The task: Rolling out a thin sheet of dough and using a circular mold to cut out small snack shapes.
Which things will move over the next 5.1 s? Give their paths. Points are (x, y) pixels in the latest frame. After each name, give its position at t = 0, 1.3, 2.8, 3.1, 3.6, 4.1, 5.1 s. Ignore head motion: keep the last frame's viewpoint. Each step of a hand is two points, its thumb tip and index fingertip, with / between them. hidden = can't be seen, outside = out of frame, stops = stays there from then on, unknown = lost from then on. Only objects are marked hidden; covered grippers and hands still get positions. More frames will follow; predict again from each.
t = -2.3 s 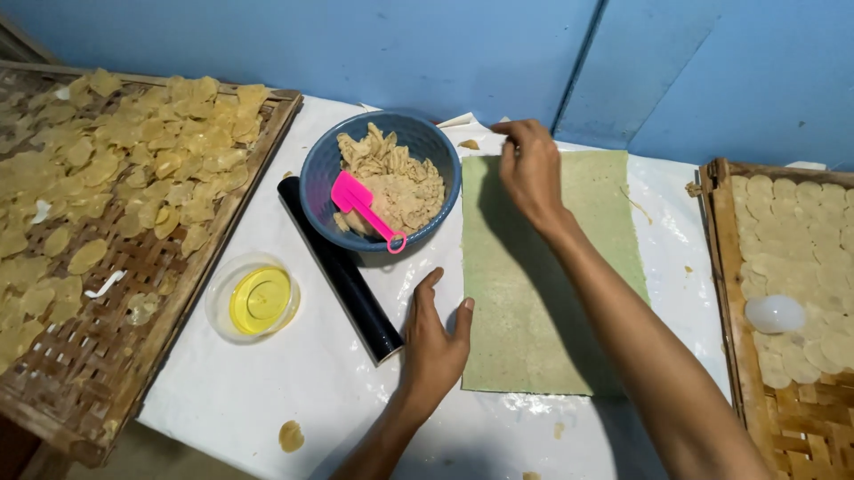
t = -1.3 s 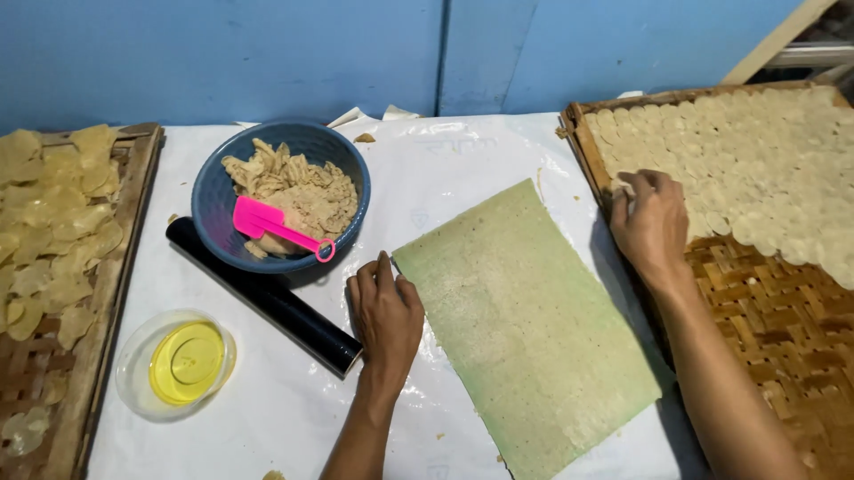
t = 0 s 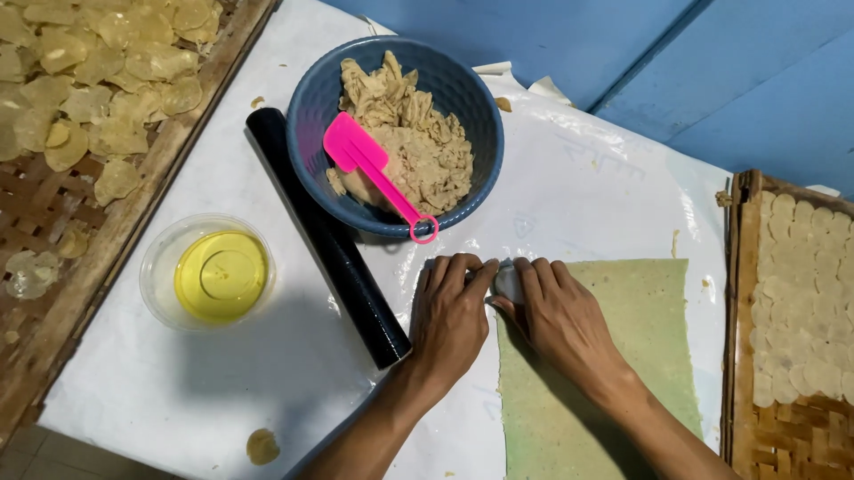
white translucent round mold: (508, 281) (560, 289) (607, 295) (599, 281) (599, 289) (578, 332) (659, 315)
left hand: (477, 286)/(496, 264) (477, 286)/(500, 264) (475, 289)/(503, 266) (475, 288)/(502, 266) (478, 291)/(502, 267) (541, 328)/(547, 322) (511, 288)/(510, 275)
right hand: (501, 298)/(519, 261) (546, 295)/(564, 260) (579, 293)/(590, 260) (568, 286)/(586, 265) (569, 284)/(583, 266) (549, 314)/(563, 291) (617, 305)/(637, 276)

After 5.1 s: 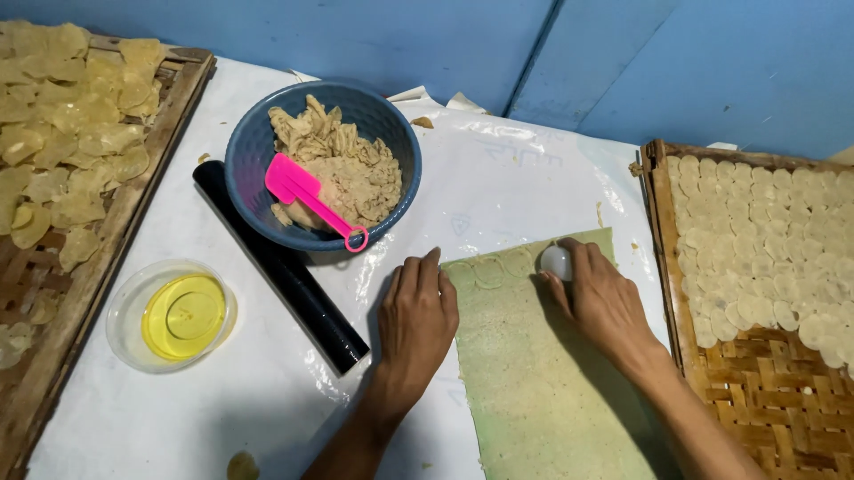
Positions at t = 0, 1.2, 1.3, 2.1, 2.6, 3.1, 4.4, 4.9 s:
white translucent round mold: (556, 263) (582, 245) (592, 249) (569, 242) (627, 254) (600, 235) (465, 299) (466, 298)
left hand: (441, 270)/(440, 260) (435, 285)/(442, 261) (437, 287)/(442, 262) (438, 282)/(445, 260) (440, 285)/(445, 260) (438, 287)/(443, 260) (431, 284)/(443, 256) (431, 283)/(444, 257)
right hand: (549, 273)/(563, 246) (571, 254)/(580, 237) (583, 258)/(595, 234) (560, 250)/(575, 240) (616, 261)/(633, 241) (585, 240)/(610, 239) (460, 310)/(476, 281) (464, 312)/(478, 288)

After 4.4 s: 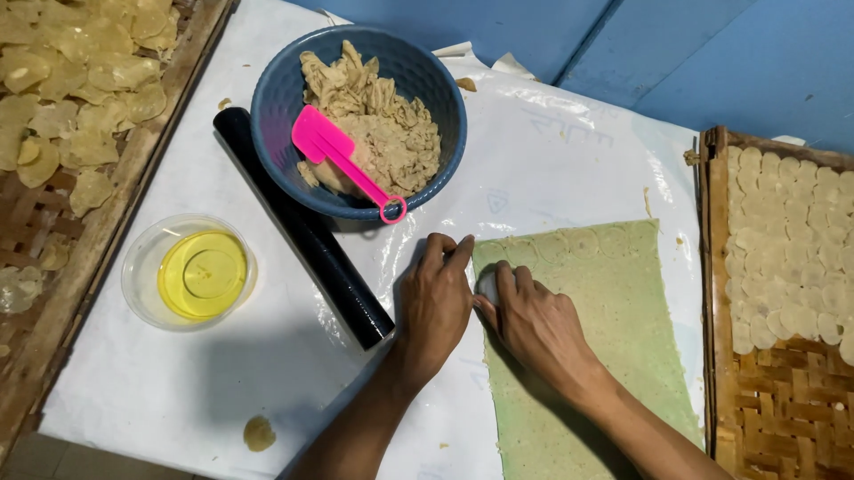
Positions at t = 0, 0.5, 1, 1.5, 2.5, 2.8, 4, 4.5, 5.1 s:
white translucent round mold: (490, 285) (491, 285) (531, 288) (522, 279) (553, 279) (553, 276) (583, 270) (583, 272) (621, 276)
right hand: (483, 297)/(502, 268) (487, 300)/(503, 275) (522, 302)/(536, 271) (510, 295)/(534, 269) (542, 289)/(566, 269) (537, 288)/(564, 270) (571, 281)/(594, 268) (570, 281)/(591, 271) (614, 285)/(628, 264)

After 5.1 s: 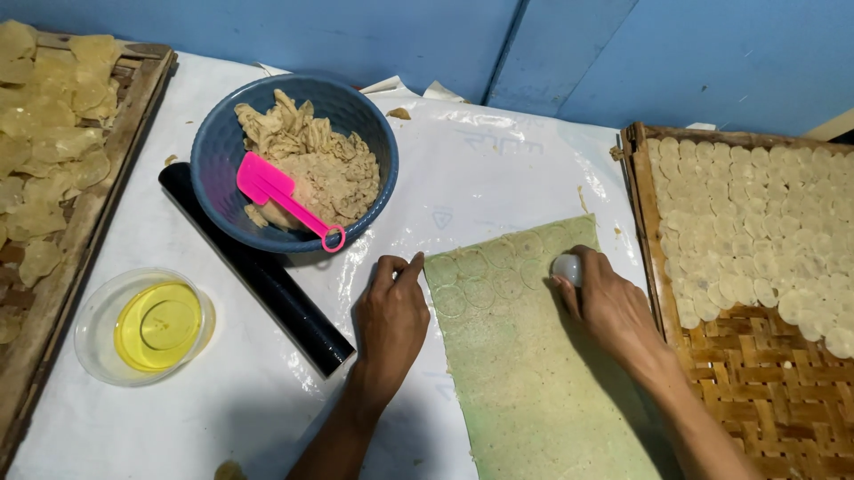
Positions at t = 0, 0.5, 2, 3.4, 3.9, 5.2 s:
white translucent round mold: (567, 269) (558, 264) (586, 261) (469, 332) (482, 321) outside
green sheet with thin rolled dough: (538, 357) (538, 357) (538, 357) (538, 357) (538, 357) (549, 331)
left hand: (409, 284)/(422, 258) (410, 282)/(423, 258) (409, 285)/(424, 261) (409, 290)/(418, 261) (410, 289)/(420, 260) (409, 278)/(406, 243)
right hand: (560, 279)/(572, 257) (550, 274)/(569, 263) (578, 270)/(597, 263) (457, 344)/(480, 313) (468, 329)/(498, 309) outside/(557, 476)

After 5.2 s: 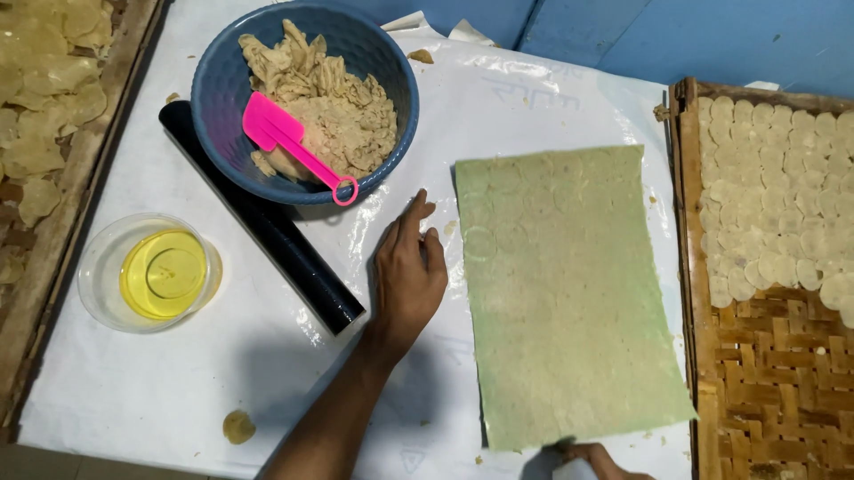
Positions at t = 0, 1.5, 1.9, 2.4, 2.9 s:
white translucent round mold: (574, 471) (593, 149) (556, 150) (583, 235) (566, 245)
left hand: (427, 234)/(424, 195) (442, 234)/(443, 203) (438, 232)/(439, 199) stops
right hand: (557, 469)/(565, 433) (574, 150)/(599, 146) (547, 161)/(564, 147) (547, 223)/(565, 208) (553, 256)/(574, 239)

